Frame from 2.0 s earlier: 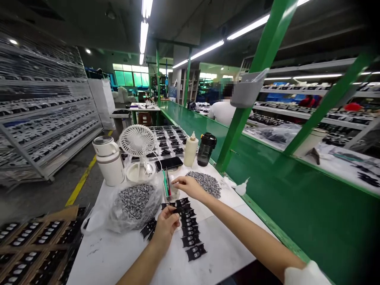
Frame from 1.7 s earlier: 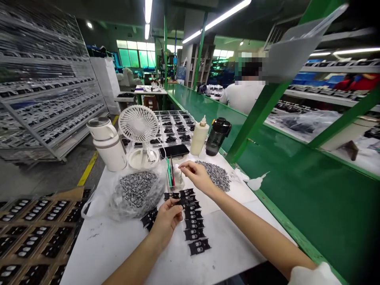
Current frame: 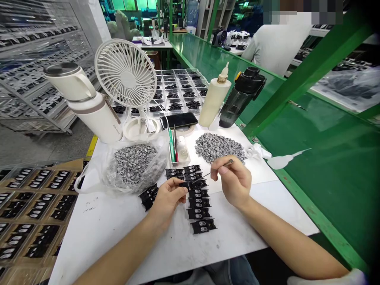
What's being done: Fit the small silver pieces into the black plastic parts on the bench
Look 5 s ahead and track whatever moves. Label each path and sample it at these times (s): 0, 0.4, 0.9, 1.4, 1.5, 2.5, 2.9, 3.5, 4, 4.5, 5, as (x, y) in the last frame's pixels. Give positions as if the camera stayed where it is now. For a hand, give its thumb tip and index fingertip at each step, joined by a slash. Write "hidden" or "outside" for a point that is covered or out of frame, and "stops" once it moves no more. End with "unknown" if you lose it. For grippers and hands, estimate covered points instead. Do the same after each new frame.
black plastic part: (186, 185) (186, 186) (188, 184) (188, 185) (189, 184) (197, 190) (198, 191) (195, 196) (194, 197) (198, 199) (207, 213)
thin metal tool: (210, 173) (191, 143) hidden hidden hidden hidden hidden hidden hidden hidden hidden
small silver piece: hidden hidden hidden hidden hidden hidden hidden hidden (192, 194) (196, 197) (205, 211)
left hand: (188, 188)/(183, 184) (189, 189)/(184, 184) (192, 189)/(186, 183) (191, 186)/(189, 181) (190, 185)/(189, 180) (193, 201)/(207, 201) (194, 209)/(205, 211) (198, 202)/(195, 185) (199, 203)/(196, 185) (201, 212)/(196, 187) (205, 237)/(210, 205)
right hand: (221, 166)/(214, 166) (195, 139)/(190, 139) (144, 159)/(139, 160) (144, 158)/(143, 160) (140, 155)/(138, 154) (205, 175)/(196, 173) (206, 185)/(202, 180) (204, 193)/(199, 194) (201, 192)/(197, 194) (210, 189)/(207, 188) (218, 214)/(204, 205)

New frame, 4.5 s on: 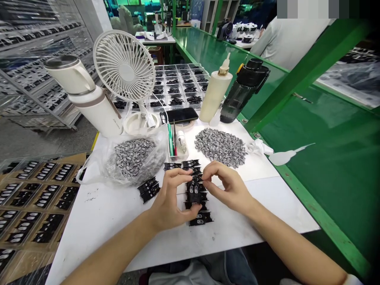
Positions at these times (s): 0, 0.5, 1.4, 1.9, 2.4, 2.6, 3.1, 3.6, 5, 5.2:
black plastic part: (194, 191) (201, 205) (197, 189) (194, 187) (197, 188) (199, 193) (201, 193) (201, 191) (200, 202) (201, 202)
small silver piece: (192, 189) (200, 203) hidden hidden hidden hidden hidden hidden hidden hidden
left hand: (196, 204)/(191, 178) (199, 228)/(204, 196) (194, 188)/(193, 188) (189, 186)/(184, 189) (191, 187)/(193, 188) (194, 193)/(192, 192) (196, 192)/(195, 190) (195, 190)/(192, 184) (197, 205)/(195, 192) (197, 207)/(196, 193)
right hand: (207, 182)/(203, 181) (213, 206)/(200, 197) (202, 185)/(205, 184) (196, 181)/(199, 180) (197, 180)/(194, 186) (200, 185)/(197, 189) (199, 188)/(198, 189) (200, 185)/(198, 187) (207, 201)/(198, 192) (209, 206)/(201, 192)

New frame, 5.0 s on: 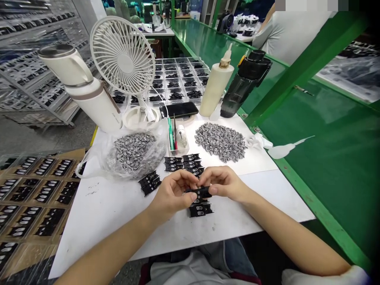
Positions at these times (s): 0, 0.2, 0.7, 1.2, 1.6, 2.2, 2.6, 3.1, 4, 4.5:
black plastic part: (201, 192) (203, 193) (196, 186) (190, 181) stops
small white glue bottle with long nozzle: (280, 151) (280, 151) (280, 151) (280, 151) (291, 152) (234, 181) (231, 182) (230, 182) (231, 182) hidden
left hand: (198, 196)/(196, 183) (199, 198)/(198, 184) (193, 186)/(187, 179) (185, 179)/(180, 174) stops
right hand: (208, 192)/(200, 184) (211, 196)/(202, 183) (199, 182)/(195, 179) (286, 153)/(282, 147) (270, 149)/(291, 133) (216, 178)/(208, 178) (212, 179)/(206, 179) stops

